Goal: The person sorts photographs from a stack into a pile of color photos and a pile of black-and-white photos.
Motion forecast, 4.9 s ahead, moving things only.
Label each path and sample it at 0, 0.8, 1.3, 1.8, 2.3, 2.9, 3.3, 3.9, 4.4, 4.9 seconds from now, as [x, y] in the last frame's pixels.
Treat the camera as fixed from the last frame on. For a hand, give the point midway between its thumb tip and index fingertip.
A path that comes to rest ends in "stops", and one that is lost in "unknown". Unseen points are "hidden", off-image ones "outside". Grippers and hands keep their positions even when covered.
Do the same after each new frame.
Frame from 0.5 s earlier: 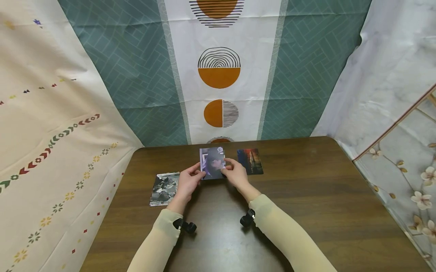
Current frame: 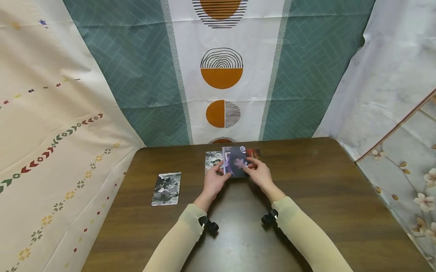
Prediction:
purple-toned portrait photo: [235, 162] [250, 160] stops
left hand: [225, 167] [240, 165] [241, 166] [243, 165] [243, 166] [241, 166] [234, 169] [194, 178] [165, 186] [152, 191]
right hand: [243, 164] [258, 161] [258, 163] [258, 163] [258, 162] [261, 161] [255, 159] [224, 168] [193, 180] [176, 188]

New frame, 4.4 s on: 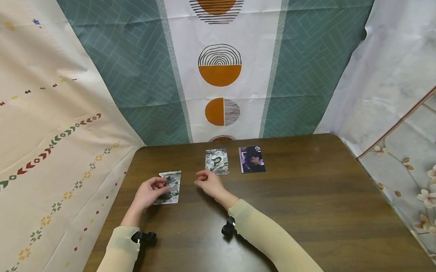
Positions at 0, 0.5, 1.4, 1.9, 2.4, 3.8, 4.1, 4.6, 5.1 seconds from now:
black-and-white photo: [168, 187] [167, 188] [166, 188] [166, 186] [167, 183] [204, 165] [213, 164] [215, 160] [216, 161]
left hand: [165, 185] [152, 190] [152, 192] [152, 191] [153, 188] [192, 174] [200, 172] [203, 165] [203, 164]
right hand: [193, 179] [177, 187] [176, 189] [175, 188] [176, 186] [213, 169] [221, 168] [224, 162] [223, 161]

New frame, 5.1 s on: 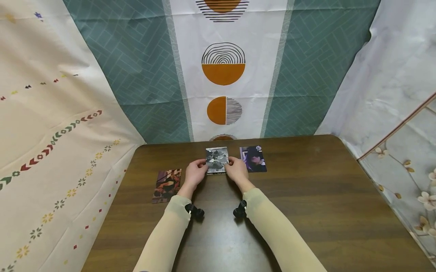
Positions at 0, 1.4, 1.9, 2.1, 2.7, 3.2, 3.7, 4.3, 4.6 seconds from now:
left hand: [205, 163] [204, 163] [204, 162] [204, 163] [183, 172] [155, 183] [152, 186] stops
right hand: [225, 161] [225, 162] [226, 162] [225, 162] [207, 171] [183, 182] [175, 186] [173, 187] [175, 184]

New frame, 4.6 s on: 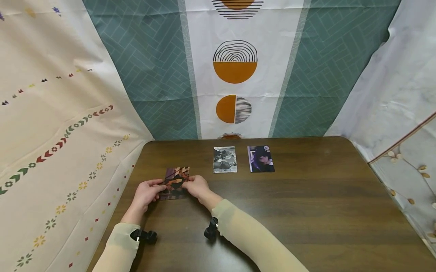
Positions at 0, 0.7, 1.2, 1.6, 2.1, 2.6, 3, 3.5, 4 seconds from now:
orange and brown color photo: [175, 183] [175, 182] [175, 182] [175, 180] [192, 172] [225, 167] [249, 162] [259, 158] [259, 160]
left hand: [162, 184] [161, 183] [160, 182] [160, 181] [178, 176] [213, 171] [239, 166] [249, 163] [248, 162]
right hand: [183, 182] [183, 182] [184, 182] [183, 182] [201, 174] [234, 168] [259, 164] [268, 158] [268, 158]

